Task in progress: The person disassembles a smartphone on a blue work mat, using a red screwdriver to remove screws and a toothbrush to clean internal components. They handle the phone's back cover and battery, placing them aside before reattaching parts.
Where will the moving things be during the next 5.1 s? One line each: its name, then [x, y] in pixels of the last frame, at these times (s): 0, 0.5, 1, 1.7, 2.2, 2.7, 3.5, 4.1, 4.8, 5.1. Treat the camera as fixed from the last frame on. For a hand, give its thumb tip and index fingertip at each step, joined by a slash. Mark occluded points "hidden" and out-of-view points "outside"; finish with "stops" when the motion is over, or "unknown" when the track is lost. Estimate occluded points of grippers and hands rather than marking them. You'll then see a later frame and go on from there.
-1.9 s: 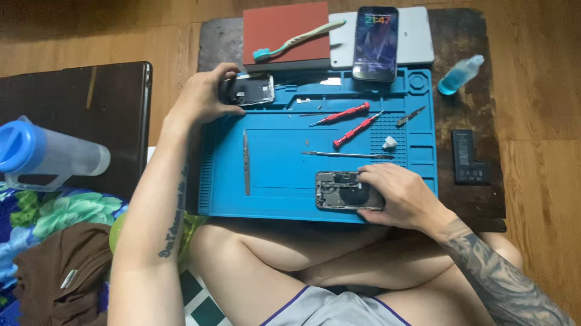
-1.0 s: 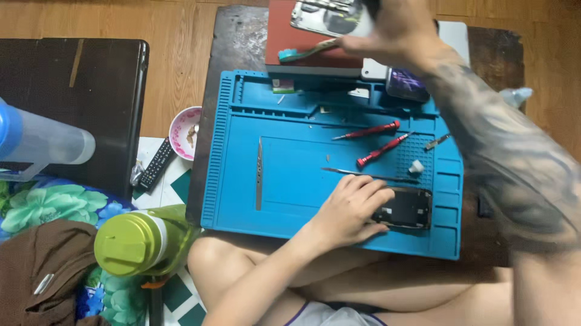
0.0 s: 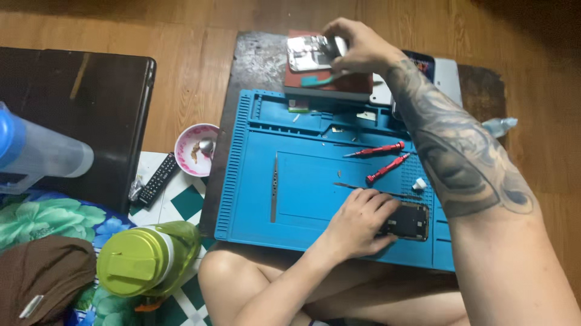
open phone body with exposed internals: [316, 52] [325, 62] [325, 62] [325, 62] [325, 62] [325, 62] [325, 62] [325, 62] [325, 62] hidden
black phone screen assembly: [398, 220] [388, 209] [390, 218] [391, 217] [393, 216] [388, 220] stops
red precision screwdriver: [379, 149] [379, 149] [379, 149] [379, 149] [379, 149] [379, 149] [398, 146] [388, 173] [379, 150] [379, 133]
left hand: [393, 239]/[397, 205] [343, 211]/[338, 211] [367, 240]/[367, 201] [363, 235]/[364, 222] [365, 227]/[372, 221] [379, 253]/[367, 226] stops
right hand: [338, 72]/[326, 35] [433, 169]/[430, 174] [402, 237]/[409, 216] [423, 222]/[424, 215] [395, 170]/[392, 170] [452, 151]/[450, 151] [410, 146]/[415, 143] [384, 167]/[383, 161] [385, 151]/[385, 138] [390, 165]/[384, 165]

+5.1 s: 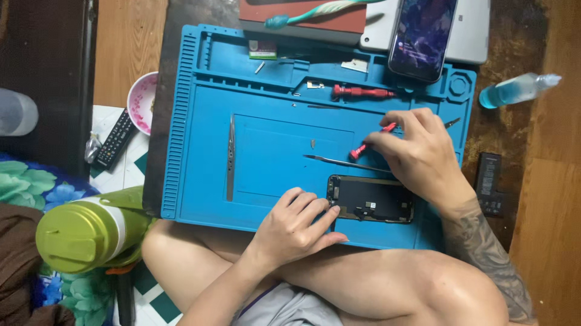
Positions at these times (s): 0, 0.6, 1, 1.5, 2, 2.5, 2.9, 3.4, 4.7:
black phone screen assembly: [370, 199] [370, 199] [370, 199] [370, 199] [351, 206] [359, 202] [356, 205] [355, 202] [379, 192]
red precision screwdriver: [374, 139] [388, 148] [376, 159] [369, 164] [353, 178] [362, 181] hidden hidden [420, 136]
left hand: [350, 239]/[336, 211] [346, 241]/[338, 209] [345, 242]/[339, 210] [345, 241]/[338, 211] [346, 240]/[339, 210] [322, 187]/[327, 164] [333, 198]/[337, 171] [334, 194]/[341, 174] [333, 193]/[339, 184]
right hand: [377, 136]/[369, 135] [367, 165]/[407, 119] [357, 171]/[388, 151] [352, 177]/[377, 154] [345, 190]/[350, 183] [346, 176]/[352, 167] [343, 189]/[351, 176] [347, 181]/[352, 178] [388, 137]/[446, 114]

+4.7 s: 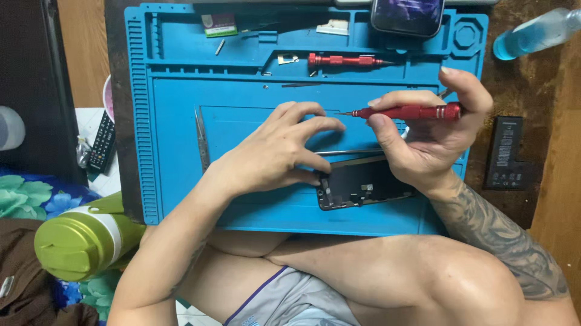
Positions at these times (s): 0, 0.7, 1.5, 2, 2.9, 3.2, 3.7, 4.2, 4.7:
black phone screen assembly: [367, 181] [349, 175] [349, 172] [348, 171] [350, 171] [350, 171] [348, 170] [355, 176] [353, 176]
red precision screwdriver: [409, 112] [340, 183] [340, 187] [343, 189] [343, 201] [344, 203] [346, 207] [348, 198] [353, 195]
right hand: [374, 114]/[440, 80] [330, 194]/[353, 187] [328, 198]/[351, 193] [326, 199]/[350, 197] [315, 207]/[340, 205] [320, 208]/[336, 202] [330, 210]/[339, 215] [334, 220]/[336, 217] [327, 210]/[327, 213]

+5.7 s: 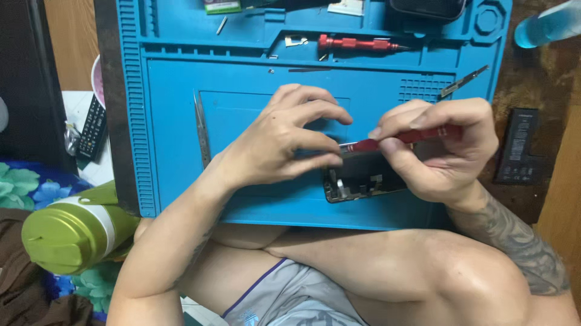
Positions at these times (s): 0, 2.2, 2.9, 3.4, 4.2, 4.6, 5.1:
black phone screen assembly: [368, 174] [378, 185] [388, 170] [381, 177] [365, 175] stops
red precision screwdriver: [404, 138] hidden outside [554, 231] [561, 223] stops
thin metal pry tool: [361, 142] [361, 142] [361, 142] [400, 131] [505, 95] [564, 74] [502, 80]
small black speaker flex component: hidden [264, 170] [249, 148] stops
left hand: [342, 167]/[339, 151] [274, 180]/[280, 168] [364, 207]/[360, 174] [387, 167]/[387, 128] [477, 87]/[509, 77] outside/[556, 157] [505, 159]/[491, 147]

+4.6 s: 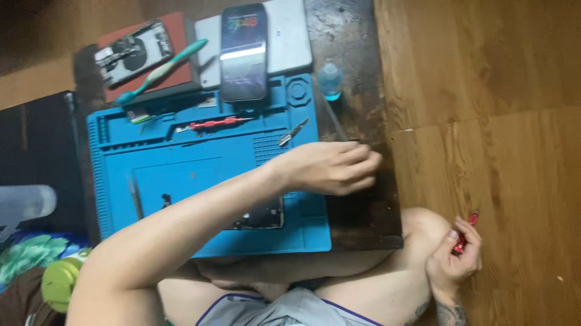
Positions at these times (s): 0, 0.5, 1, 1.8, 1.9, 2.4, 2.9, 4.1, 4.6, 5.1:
black phone screen assembly: [257, 216] [257, 216] [257, 216] [257, 216] [257, 216] [257, 216] [245, 215] [253, 214] [258, 214] [236, 212]
red precision screwdriver: [466, 234] [462, 233] [468, 242] [461, 250] [461, 246] [449, 278] [429, 291] [431, 280] [427, 281] [320, 232]
thin metal pry tool: [334, 120] [317, 127] [319, 121] stops
left hand: [370, 176]/[359, 176] [335, 184]/[330, 175] [331, 180]/[335, 178] [324, 273]/[333, 263] [308, 271]/[318, 259] [246, 257]/[222, 230] [234, 248]/[230, 240] [249, 256]/[243, 242] [254, 256]/[245, 239] [190, 234]/[180, 233]
right hand: [457, 231]/[459, 223] [454, 230]/[456, 221] [446, 236]/[462, 231] [444, 242]/[460, 235] [444, 240]/[459, 232] [437, 264]/[454, 260] [419, 278]/[439, 272] [420, 275]/[439, 267] [423, 273]/[440, 263] unknown

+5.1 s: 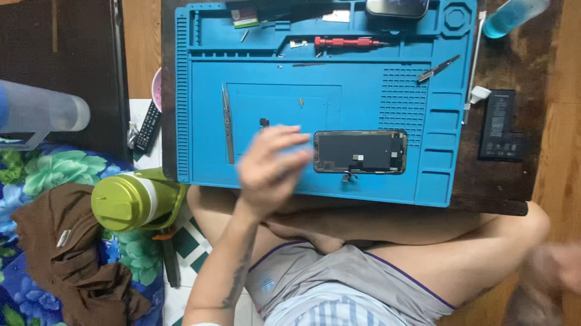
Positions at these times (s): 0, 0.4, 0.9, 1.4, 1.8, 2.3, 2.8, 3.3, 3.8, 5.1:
red precision screwdriver: [466, 184] [383, 80] [418, 58] [433, 58] [423, 63] [423, 65] [421, 63] [368, 95] [345, 73] hidden
small black speaker flex component: [264, 123] [264, 123] [264, 123] [264, 123] [264, 123] [294, 139] [274, 142] [255, 145] [300, 164] [280, 131]
left hand: [317, 161]/[317, 156] [336, 66]/[306, 83] [363, 48]/[355, 46] [204, 3]/[241, 18] [266, 142]/[266, 108] [301, 153]/[290, 127] [329, 157]/[322, 131] [251, 158]/[257, 130] [304, 174]/[291, 149] [280, 136]/[283, 134]

